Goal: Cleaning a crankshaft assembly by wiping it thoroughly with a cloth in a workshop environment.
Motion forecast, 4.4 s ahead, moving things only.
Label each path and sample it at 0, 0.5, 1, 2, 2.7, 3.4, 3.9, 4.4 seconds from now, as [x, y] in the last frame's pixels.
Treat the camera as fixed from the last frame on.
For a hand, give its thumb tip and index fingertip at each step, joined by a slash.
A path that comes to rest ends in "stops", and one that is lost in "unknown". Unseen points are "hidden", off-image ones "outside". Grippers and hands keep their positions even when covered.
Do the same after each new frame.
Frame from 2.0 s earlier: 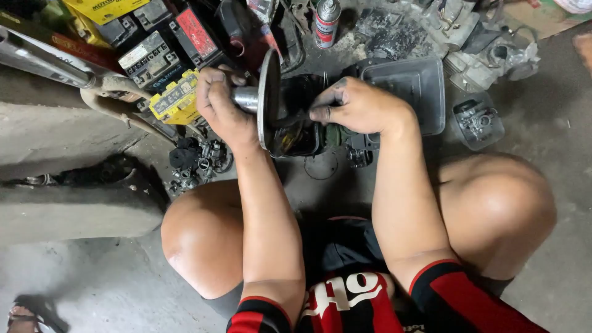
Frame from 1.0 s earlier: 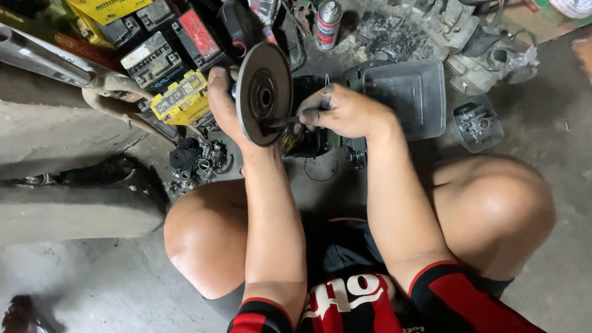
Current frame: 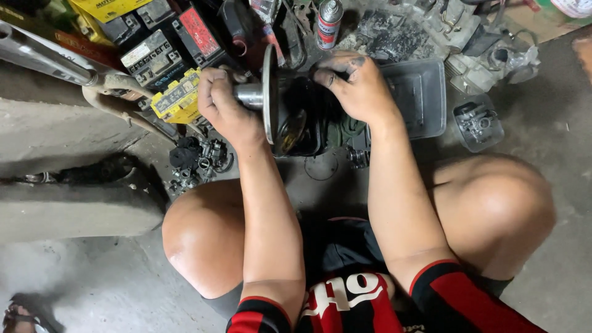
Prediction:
round steel pulley disc with hollow shaft: [267, 94] [288, 96] [292, 96] [256, 97] [263, 92] [309, 90] [307, 68] [287, 76]
small black scrubbing brush: [308, 76] [322, 87] [324, 97] [293, 104] [346, 64] [348, 55] [369, 46] [347, 49]
left hand: [220, 80]/[232, 78] [243, 70]/[256, 88] [247, 70]/[257, 89] [215, 72]/[230, 83] [218, 80]/[232, 84] [290, 64]/[282, 80] [231, 55]/[280, 43] [238, 100]/[273, 10]
right hand: [319, 79]/[321, 70] [314, 91]/[322, 96] [314, 105]/[324, 107] [305, 104]/[311, 117] [338, 69]/[334, 77] [324, 69]/[328, 85] [344, 61]/[340, 50] [333, 69]/[326, 55]

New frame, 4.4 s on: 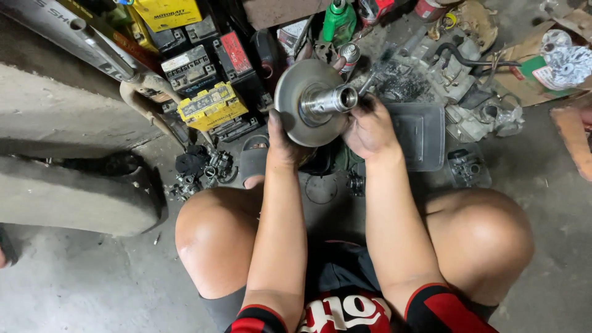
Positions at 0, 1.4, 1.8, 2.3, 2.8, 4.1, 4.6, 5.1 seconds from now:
round steel pulley disc with hollow shaft: [313, 103] [280, 94] [273, 96] [272, 95] [289, 99] [285, 90] [292, 94] [304, 96]
small black scrubbing brush: [364, 89] [329, 119] [333, 109] [337, 116] [319, 105] [327, 107] [324, 99] [332, 108]
left hand: [275, 115]/[308, 49] [273, 88]/[265, 62] [256, 85]/[261, 69] [255, 82]/[260, 70] [274, 83]/[275, 72] [295, 91]/[268, 61] [312, 104]/[267, 63] [326, 110]/[284, 63]
right hand: [351, 103]/[346, 91] [338, 121]/[340, 116] [348, 114]/[354, 113] [352, 120]/[357, 119] [336, 115]/[333, 115] [339, 116]/[337, 119] [338, 117]/[336, 125] [341, 121]/[341, 126]

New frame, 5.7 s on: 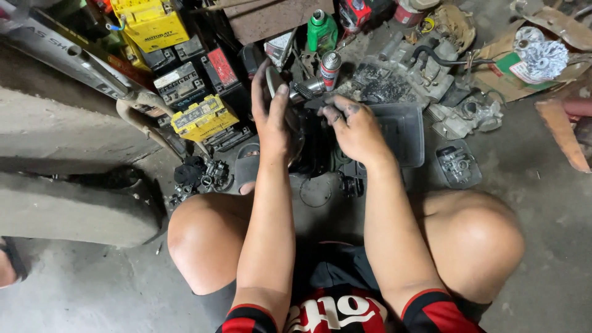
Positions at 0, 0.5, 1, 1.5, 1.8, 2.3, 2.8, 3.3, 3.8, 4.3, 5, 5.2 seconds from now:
round steel pulley disc with hollow shaft: [290, 96] [280, 94] [285, 96] [285, 101] [283, 103] [285, 106] [282, 107] [279, 107] [286, 103] [281, 99] [277, 104] [276, 106]
small black scrubbing brush: [315, 102] [294, 98] [307, 102] [319, 96] [322, 98] [327, 98] [317, 89] [313, 99] [316, 97] [303, 112] [307, 121] [306, 120]
left hand: [284, 92]/[269, 63] [258, 72]/[273, 57] [269, 73]/[268, 64] [263, 77]/[282, 81] [257, 79]/[281, 87] [256, 81]/[280, 84] [256, 85]/[277, 87] [250, 81]/[276, 85] [268, 80]/[273, 76] [277, 99]/[260, 74] [251, 106]/[267, 68] [249, 107]/[268, 71]
right hand: [328, 113]/[326, 105] [307, 103]/[306, 103] [313, 106]/[308, 112] [324, 103]/[319, 109] [329, 104]/[323, 110] [333, 103]/[325, 109] [324, 87]/[320, 96] [320, 101]/[317, 107] [322, 102]/[316, 107] [312, 116]/[311, 122] [319, 123]/[316, 120] [320, 123]/[316, 125]

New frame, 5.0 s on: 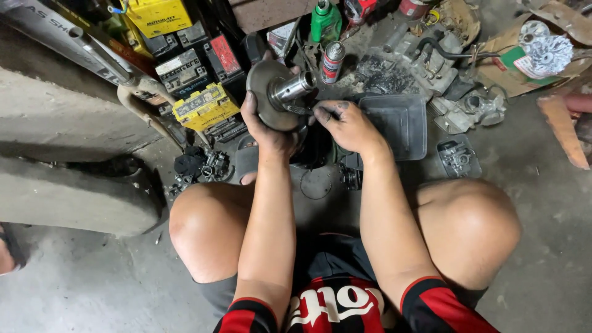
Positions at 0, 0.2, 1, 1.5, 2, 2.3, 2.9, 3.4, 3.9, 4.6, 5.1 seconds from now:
small black scrubbing brush: [306, 112] [306, 111] [313, 111] [310, 113] [306, 121] [301, 115] [321, 122] [316, 121] [303, 123] [307, 121] [319, 101]
left hand: [250, 96]/[266, 57] [248, 97]/[267, 60] [245, 93]/[270, 56] [246, 94]/[265, 60] [240, 94]/[260, 59] [243, 94]/[277, 60] [255, 85]/[276, 61] [244, 90]/[270, 61] [242, 93]/[265, 60] [232, 102]/[256, 60] [233, 98]/[261, 60]
right hand: [319, 115]/[316, 111] [320, 115]/[316, 117] [325, 115]/[323, 121] [323, 115]/[321, 125] [317, 122]/[316, 129] [315, 118]/[311, 118] [336, 124]/[333, 125] [333, 124]/[329, 127] [320, 125]/[318, 131] [320, 122]/[319, 134] [330, 109]/[328, 116]

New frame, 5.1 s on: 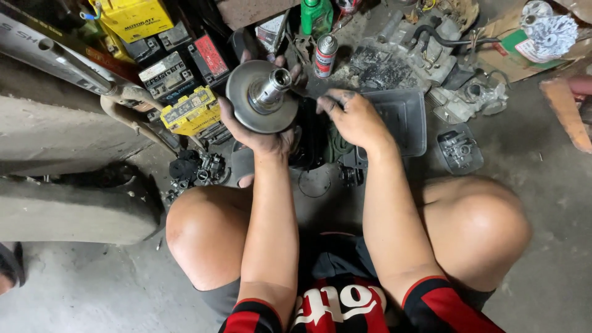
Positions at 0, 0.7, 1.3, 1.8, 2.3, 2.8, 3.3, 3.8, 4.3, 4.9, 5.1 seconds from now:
round steel pulley disc with hollow shaft: [263, 96] [268, 98] [283, 105] [288, 110] [290, 113] [283, 110] [272, 104] [270, 103] [262, 100] stops
small black scrubbing brush: [313, 96] [317, 85] [310, 89] [317, 76] [315, 81] [320, 84] [322, 87] [317, 78] [307, 98] stops
left hand: [221, 98]/[248, 56] [227, 96]/[260, 54] [246, 98]/[282, 65] [254, 90]/[294, 76] [264, 96]/[299, 87] [247, 97]/[281, 94] [235, 102]/[266, 67] [229, 103]/[266, 70] [223, 100]/[254, 64] stops
right hand: [325, 103]/[323, 112] [326, 92]/[329, 100] [327, 95]/[329, 90] [331, 79]/[330, 89] [327, 84]/[326, 98] [330, 93]/[334, 101] [335, 94]/[339, 99] [328, 90]/[332, 87] [316, 108]/[319, 104] [319, 108]/[319, 101] [322, 107]/[325, 98]

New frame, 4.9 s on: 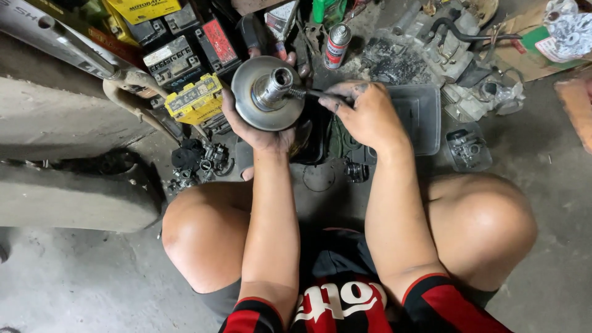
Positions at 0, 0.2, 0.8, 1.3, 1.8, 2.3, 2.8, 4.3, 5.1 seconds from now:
round steel pulley disc with hollow shaft: [268, 93] [268, 95] [276, 94] [269, 92] [263, 91] [262, 91] [260, 95] [291, 95] [262, 91]
small black scrubbing brush: [313, 93] [316, 93] [331, 68] [339, 87] [336, 87] [334, 89] [350, 69] [359, 84] [338, 91]
left hand: [225, 91]/[257, 52] [224, 91]/[258, 51] [233, 90]/[268, 50] [244, 93]/[258, 51] [246, 93]/[255, 47] [241, 90]/[255, 47] [230, 93]/[255, 49] [271, 95]/[283, 43] [271, 113]/[246, 39]
right hand: [327, 102]/[328, 95] [330, 101]/[334, 91] [340, 83]/[342, 83] [355, 92]/[357, 88] [348, 92]/[348, 85] [349, 94]/[348, 87] [365, 78]/[368, 78] [327, 107]/[332, 88] [351, 86]/[347, 102]

